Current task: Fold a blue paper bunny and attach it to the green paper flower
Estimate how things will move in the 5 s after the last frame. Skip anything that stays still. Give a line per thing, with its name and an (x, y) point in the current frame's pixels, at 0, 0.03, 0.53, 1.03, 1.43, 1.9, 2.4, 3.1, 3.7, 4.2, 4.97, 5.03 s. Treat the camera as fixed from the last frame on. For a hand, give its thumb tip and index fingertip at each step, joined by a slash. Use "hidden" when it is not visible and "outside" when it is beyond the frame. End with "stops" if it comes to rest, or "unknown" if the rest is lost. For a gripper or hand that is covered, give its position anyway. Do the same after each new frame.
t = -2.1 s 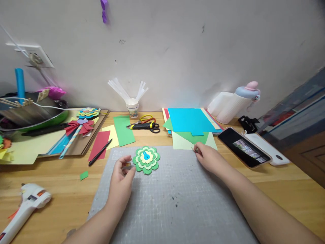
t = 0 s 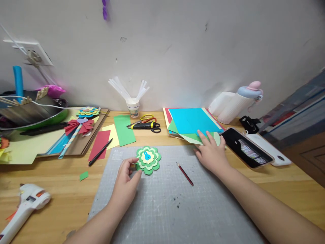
stack of colored paper sheets: (193, 123) (193, 123) (189, 118) (195, 120) stops
left hand: (140, 168)/(139, 160) (140, 169)/(139, 160) (143, 169)/(142, 160) (172, 122)/(170, 121) (174, 113)/(175, 115) (170, 123)/(169, 124) (176, 125)/(173, 124) (174, 124)/(172, 125) (172, 124)/(171, 125) (173, 120)/(172, 119) (174, 124)/(173, 125) (175, 126)/(173, 127)
right hand: (197, 148)/(194, 147) (197, 147)/(195, 147) (195, 122)/(194, 122) (183, 129)/(178, 123) (178, 131)/(178, 122) (184, 126)/(181, 123) (182, 127)/(180, 124) (181, 127)/(180, 125) (180, 127)/(180, 126) (180, 128)/(180, 125) (186, 124)/(186, 120) (186, 124)/(186, 120)

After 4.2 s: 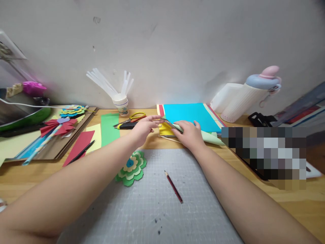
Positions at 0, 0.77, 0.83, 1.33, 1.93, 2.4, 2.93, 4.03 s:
left hand: (162, 120)/(162, 118) (165, 124)/(164, 125) (166, 127)/(165, 127) unknown
right hand: (172, 129)/(173, 125) (179, 124)/(179, 119) (179, 124)/(180, 120) (178, 127)/(178, 122) (177, 127)/(177, 122) (177, 125)/(177, 122) (177, 124)/(177, 121) (178, 122)/(180, 120)

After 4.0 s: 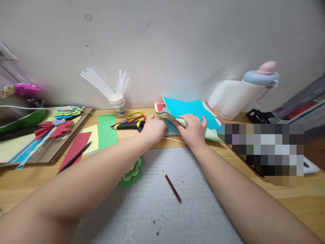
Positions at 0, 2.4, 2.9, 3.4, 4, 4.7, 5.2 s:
green layered paper flower: (132, 171) (132, 171) (132, 171) (132, 171) (132, 171) (132, 171) (114, 180)
light blue paper sheet: (172, 129) hidden hidden hidden outside outside outside
thin wooden stick: (175, 140) (175, 140) hidden hidden hidden (132, 146) (120, 147)
stack of colored paper sheets: (189, 116) (187, 117) (187, 123) stops
right hand: (176, 121)/(178, 119) (176, 126)/(173, 122) (164, 132)/(165, 122) (186, 185)/(186, 173) (183, 165)/(183, 156) (139, 157)/(141, 149) (125, 158)/(127, 151)

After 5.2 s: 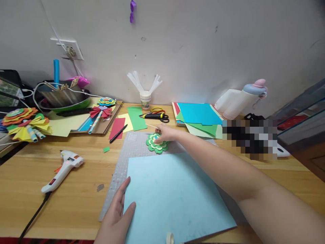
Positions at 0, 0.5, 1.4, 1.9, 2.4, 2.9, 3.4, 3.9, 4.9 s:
green layered paper flower: (157, 142) (158, 143) (144, 136) stops
light blue paper sheet: (174, 195) (174, 195) (174, 195) (200, 177) (187, 177) (184, 161) (177, 161) (179, 163) (178, 168)
thin wooden stick: (154, 126) (155, 127) (168, 126) (222, 139) (208, 142) (205, 137) (191, 125) (174, 168) (177, 191)
left hand: (137, 200)/(129, 179) (134, 197)/(129, 180) (135, 204)/(137, 192) (146, 158)/(133, 143) (154, 135)/(152, 129) (167, 206)/(178, 175) (168, 225)/(177, 191) (186, 228)/(187, 193) (182, 219)/(184, 206)
right hand: (155, 135)/(154, 132) (158, 135)/(158, 132) (168, 134)/(169, 130) (217, 151)/(208, 142) (212, 151)/(206, 139) (210, 144)/(206, 131) (198, 130)/(193, 120) (190, 172)/(180, 171) (193, 196)/(184, 194)

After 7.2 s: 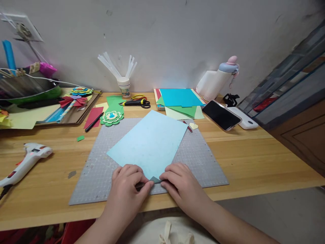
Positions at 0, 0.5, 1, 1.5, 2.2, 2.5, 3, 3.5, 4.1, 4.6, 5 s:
thin wooden stick: (155, 182) (156, 183) (154, 180) (155, 181) (153, 181) (153, 181) (152, 181) (153, 181) (155, 178) (149, 179) (149, 177)
left hand: (149, 181)/(146, 187) (150, 183)/(152, 184) (152, 181)/(151, 185) (152, 179)/(151, 186) (152, 176)/(152, 183) (148, 176)/(151, 183) (146, 181)/(148, 185) (149, 180)/(149, 187) (147, 182)/(149, 185) (134, 180)/(137, 172) (131, 180)/(135, 171)
right hand: (164, 182)/(161, 183) (165, 183)/(163, 185) (162, 177)/(158, 181) (162, 180)/(158, 184) (164, 183)/(155, 181) (159, 191)/(150, 181) (159, 192)/(152, 180) (164, 190)/(155, 180) (158, 194)/(151, 179) (154, 194)/(152, 189) (144, 198)/(149, 177)

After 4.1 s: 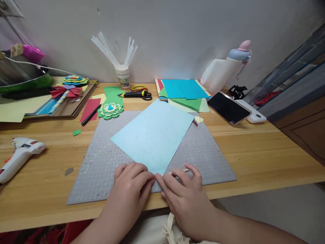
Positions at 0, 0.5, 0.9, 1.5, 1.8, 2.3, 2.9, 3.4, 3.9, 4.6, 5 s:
light blue paper sheet: (154, 134) (152, 134) (153, 135) (152, 134) (153, 132) (153, 129) (154, 126) (154, 123) (158, 120) (156, 121) (154, 131)
thin wooden stick: (160, 175) (153, 176) (153, 173) (155, 167) (153, 162) (151, 153) (151, 150) hidden hidden hidden hidden
left hand: (151, 179)/(154, 182) (137, 177)/(141, 169) (134, 178)/(138, 168) (132, 178)/(136, 168) (126, 178)/(128, 164) (124, 169)/(123, 153) (115, 156)/(125, 145) (105, 149)/(130, 135) (135, 139)/(138, 136) (143, 137)/(141, 142) (140, 153)/(138, 157)
right hand: (163, 192)/(156, 176) (159, 192)/(156, 185) (149, 195)/(153, 173) (141, 190)/(153, 154) (136, 171)/(151, 143) (139, 147)/(144, 130) (138, 141)/(139, 126) (135, 130)/(140, 116) (136, 120)/(141, 109) (160, 135)/(159, 139) (160, 149)/(159, 153)

